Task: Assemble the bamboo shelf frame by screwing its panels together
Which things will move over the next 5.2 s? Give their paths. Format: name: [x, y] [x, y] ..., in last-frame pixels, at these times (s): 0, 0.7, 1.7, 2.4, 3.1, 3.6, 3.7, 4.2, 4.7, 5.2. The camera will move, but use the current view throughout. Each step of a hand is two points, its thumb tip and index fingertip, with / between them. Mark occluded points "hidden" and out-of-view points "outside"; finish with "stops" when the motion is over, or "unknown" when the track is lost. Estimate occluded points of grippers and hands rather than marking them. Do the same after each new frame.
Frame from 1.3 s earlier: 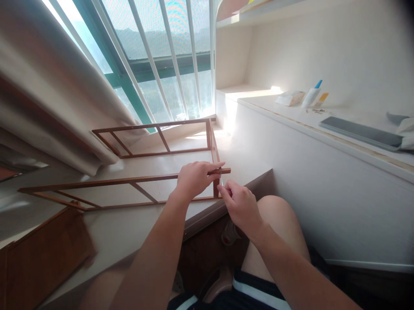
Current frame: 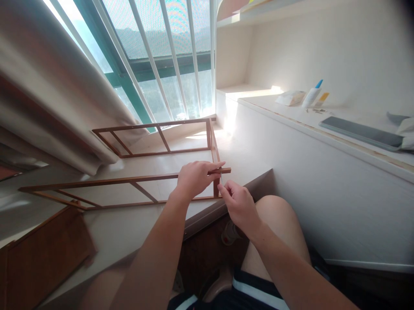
small metal hex key: [221, 182] [221, 181] [221, 179] [221, 180] [221, 180] [222, 180] [221, 180] [221, 179] [222, 180] [222, 204]
right hand: [220, 186]/[229, 199] [220, 185]/[229, 198] [220, 183]/[224, 198] [220, 180]/[222, 199] [221, 181]/[221, 198] [221, 181]/[224, 199] [221, 180]/[221, 199] [220, 181]/[221, 197] [222, 182]/[227, 200] [218, 212]/[217, 227]

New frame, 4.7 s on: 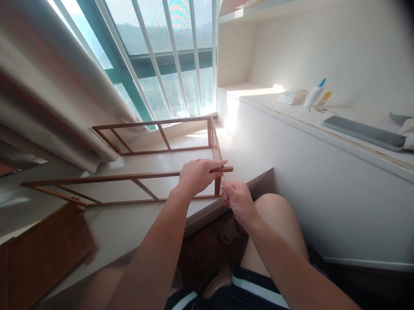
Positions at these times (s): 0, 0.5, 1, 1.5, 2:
small metal hex key: [224, 178] [223, 202] [241, 201] hidden hidden
left hand: [220, 172]/[227, 162] [224, 169]/[227, 159] [233, 165]/[233, 155] [155, 201]/[154, 191] [88, 281]/[60, 271]
right hand: [224, 180]/[229, 198] [220, 210]/[218, 225] [238, 201]/[239, 201] [237, 209]/[243, 207] [208, 219]/[215, 238]

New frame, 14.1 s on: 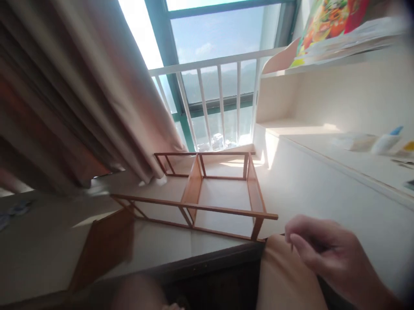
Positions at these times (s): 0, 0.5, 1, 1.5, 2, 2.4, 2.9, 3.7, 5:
small metal screw: hidden hidden [183, 249] [190, 247] [193, 236] [193, 233] [193, 233] hidden hidden
right hand: [284, 237]/[285, 245] [202, 284]/[197, 282] [189, 251]/[183, 244] [192, 248]/[192, 244] [195, 239]/[195, 238] [195, 235]/[197, 236] [196, 232]/[202, 229] [195, 231]/[198, 228] [195, 230]/[197, 212]

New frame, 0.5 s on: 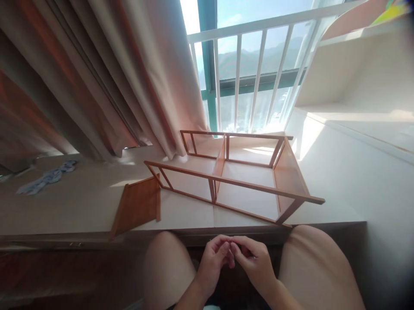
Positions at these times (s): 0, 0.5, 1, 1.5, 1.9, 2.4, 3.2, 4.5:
left hand: [229, 243]/[234, 245] [217, 208]/[223, 215] [217, 212]/[219, 218] [208, 206]/[211, 203] [211, 205]/[212, 198] [216, 210]/[215, 201] [216, 207]/[215, 202] [216, 205]/[214, 202]
right hand: [234, 246]/[229, 244] [223, 216]/[218, 209] [220, 216]/[219, 214] [218, 211]/[218, 211] [218, 209]/[219, 210] [219, 207]/[225, 205] [217, 205]/[220, 203] [218, 205]/[220, 189]

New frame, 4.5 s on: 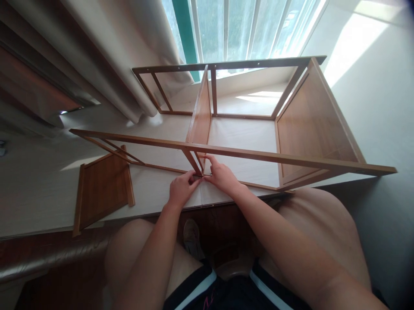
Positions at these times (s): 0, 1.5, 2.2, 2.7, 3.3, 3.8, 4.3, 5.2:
right hand: [204, 178]/[205, 158] [209, 169]/[204, 164] [209, 169]/[204, 164] [207, 167]/[204, 166] [201, 169]/[204, 166] [203, 169]/[205, 166] [202, 169]/[204, 165] [204, 173]/[205, 168]

